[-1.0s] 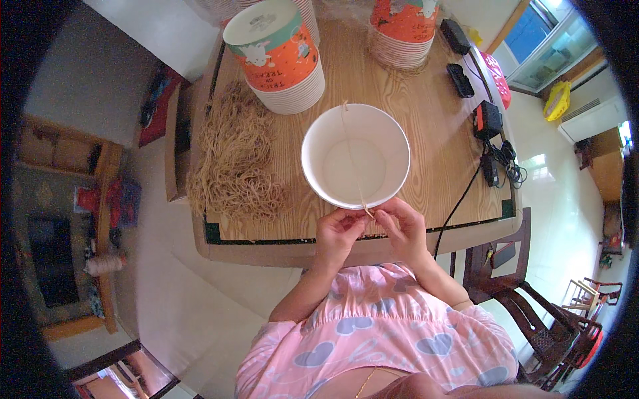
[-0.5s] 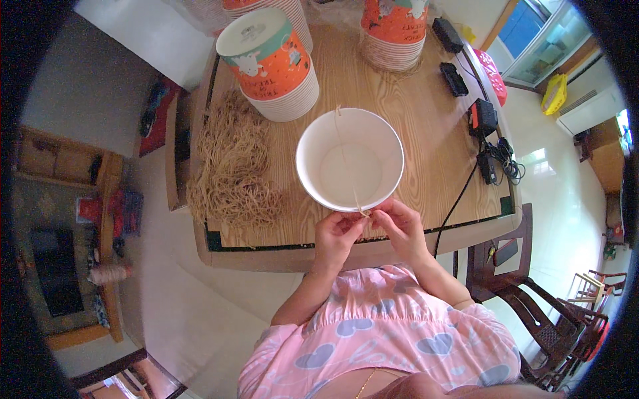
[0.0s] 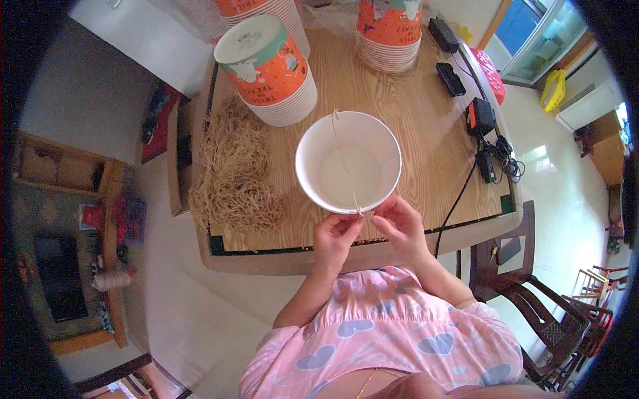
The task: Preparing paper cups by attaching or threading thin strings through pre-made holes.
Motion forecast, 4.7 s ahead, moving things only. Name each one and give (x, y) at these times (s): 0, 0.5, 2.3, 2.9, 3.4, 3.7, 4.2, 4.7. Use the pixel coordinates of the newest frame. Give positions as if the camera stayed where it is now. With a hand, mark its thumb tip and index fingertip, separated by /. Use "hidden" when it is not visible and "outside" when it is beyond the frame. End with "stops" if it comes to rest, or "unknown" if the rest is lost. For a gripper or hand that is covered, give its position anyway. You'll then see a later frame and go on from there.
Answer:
paper cup with white interior: (348, 163) (348, 164) (341, 172) stops
left hand: (360, 222)/(358, 217) (356, 228)/(353, 223) (349, 236)/(353, 232) (351, 237)/(354, 233) (355, 235)/(356, 231) stops
right hand: (375, 216)/(377, 212) (373, 218)/(373, 213) (362, 222)/(355, 227) (361, 225)/(350, 228) (368, 225)/(363, 225) (369, 231)/(369, 227) (367, 234)/(364, 226) (365, 233)/(364, 225)

